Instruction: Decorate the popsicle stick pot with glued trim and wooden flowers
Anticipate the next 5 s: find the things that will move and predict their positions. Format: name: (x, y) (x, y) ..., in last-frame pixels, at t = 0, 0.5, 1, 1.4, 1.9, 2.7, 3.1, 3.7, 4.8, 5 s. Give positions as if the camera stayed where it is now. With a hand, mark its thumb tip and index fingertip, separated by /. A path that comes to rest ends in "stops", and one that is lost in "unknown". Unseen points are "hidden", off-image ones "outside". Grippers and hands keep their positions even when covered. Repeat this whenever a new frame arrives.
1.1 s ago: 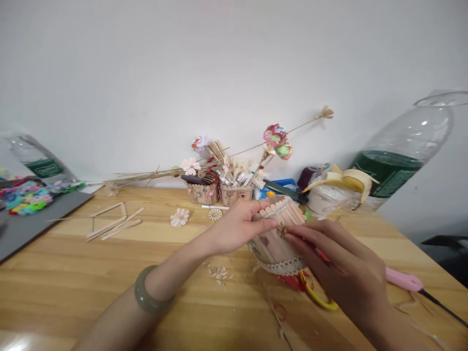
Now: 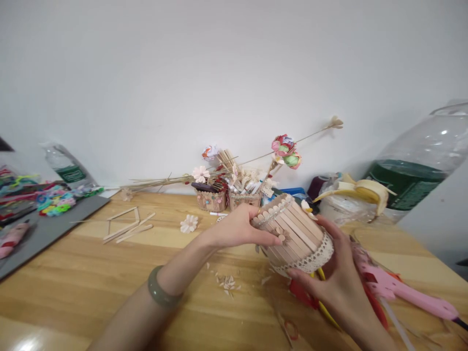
left hand: (283, 246)/(282, 235) (285, 250)/(282, 239) (289, 249)/(286, 239) (289, 249)/(284, 240) (288, 250)/(281, 241) (287, 250)/(283, 239) (273, 228)/(273, 236) (283, 245)/(279, 237) (287, 242)/(281, 236) (283, 245)/(282, 232)

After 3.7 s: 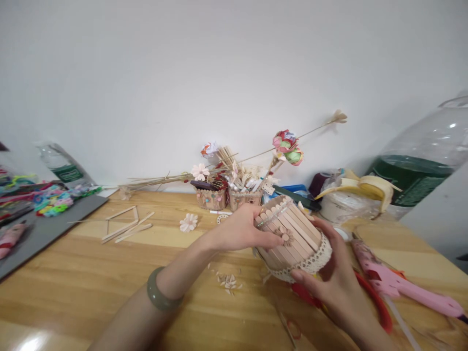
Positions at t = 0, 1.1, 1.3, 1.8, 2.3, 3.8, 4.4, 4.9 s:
popsicle stick pot with lace trim: (292, 239) (290, 235) (288, 233) (264, 219) (260, 225) (271, 257) (272, 253) (272, 247)
left hand: (285, 245)/(281, 236) (290, 241)/(283, 235) (286, 244)/(284, 231) (257, 230)/(254, 216) (254, 235)/(255, 224) (264, 261)/(286, 241) (269, 259)/(287, 229) (270, 257)/(281, 236)
right hand: (290, 262)/(310, 220) (285, 263)/(309, 217) (290, 264)/(309, 215) (303, 257)/(293, 259) unknown

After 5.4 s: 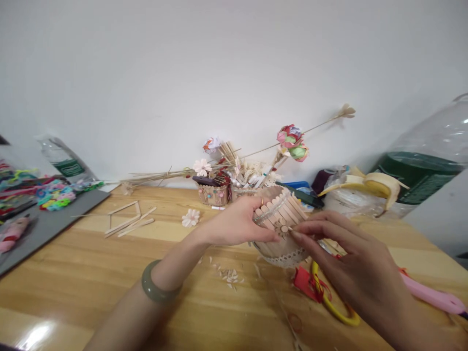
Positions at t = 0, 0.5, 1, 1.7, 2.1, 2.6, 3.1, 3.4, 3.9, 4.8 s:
popsicle stick pot with lace trim: (282, 227) (289, 219) (290, 219) (291, 216) (292, 213) (286, 216) (263, 210) (264, 210) (269, 214) (265, 212)
small thin wooden stick: (290, 229) (299, 226) (300, 226) (302, 225) (301, 224) hidden hidden hidden hidden hidden
left hand: (281, 241)/(286, 222) (293, 235)/(294, 214) (294, 236)/(294, 215) (295, 230)/(295, 204) (297, 229)/(296, 206) (280, 223)/(279, 206) (266, 198)/(261, 195) (267, 204)/(259, 199) (271, 215)/(263, 207) (266, 212)/(260, 203)
right hand: (297, 233)/(296, 236) (303, 228)/(303, 234) (305, 229)/(305, 235) (306, 226)/(306, 234) (303, 227)/(305, 235) (340, 225)/(339, 228) (282, 235)/(276, 238) (298, 234)/(294, 235) (308, 229)/(304, 228) (270, 249)/(267, 243)

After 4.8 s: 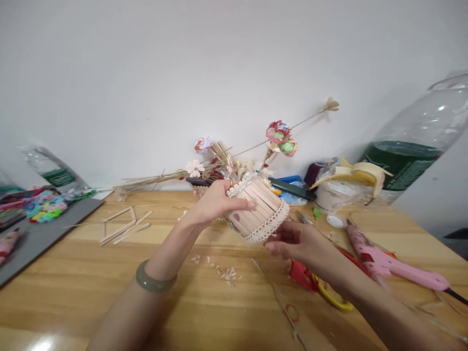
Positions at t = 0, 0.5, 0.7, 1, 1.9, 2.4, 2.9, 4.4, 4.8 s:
popsicle stick pot with lace trim: (257, 208) (250, 196) (250, 195) (250, 194) (256, 204) (255, 208) hidden (251, 217) (251, 217)
small thin wooden stick: hidden hidden hidden hidden hidden (295, 245) (295, 242) hidden (320, 235)
left hand: (258, 207)/(252, 199) (244, 187)/(241, 184) (242, 186)/(240, 183) (243, 186)/(240, 183) (254, 199)/(248, 193) (259, 215)/(257, 209) unknown
right hand: (265, 243)/(262, 238) (281, 265)/(279, 278) (275, 241)/(273, 231) (272, 241)/(271, 212) (288, 262)/(282, 227) (298, 247)/(290, 236) (298, 245)/(293, 242) unknown

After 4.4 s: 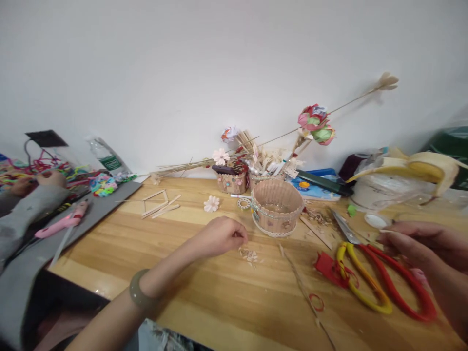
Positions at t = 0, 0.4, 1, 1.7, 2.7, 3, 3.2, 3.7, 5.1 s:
popsicle stick pot with lace trim: (277, 207) (277, 207) (277, 206) (291, 220) (290, 219) (293, 215) (293, 214) (291, 210) (297, 205)
small thin wooden stick: hidden (357, 229) (307, 215) (297, 214) (302, 221) (304, 219) (307, 214) stops
left hand: (241, 241)/(248, 245) (248, 207)/(251, 208) (290, 219)/(279, 218) (290, 223)/(287, 215) (292, 224)/(286, 217) (293, 223)/(290, 213) (294, 221)/(290, 213) (296, 219)/(289, 214) (305, 216)/(298, 204)

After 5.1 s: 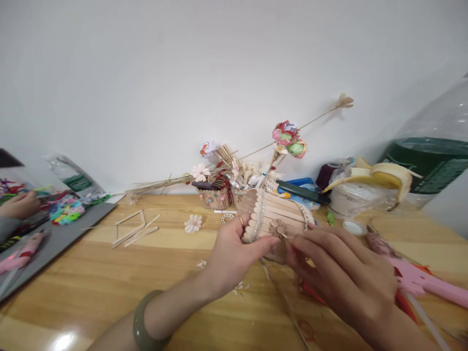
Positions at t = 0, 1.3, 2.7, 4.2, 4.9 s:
left hand: (281, 239)/(276, 223) (282, 243)/(271, 238) (274, 241)/(267, 244) (279, 250)/(272, 245) (281, 247)/(274, 242)
right hand: (294, 244)/(291, 250) (300, 249)/(291, 244) (298, 245)/(288, 238) (293, 240)/(306, 251) (295, 238)/(304, 251)

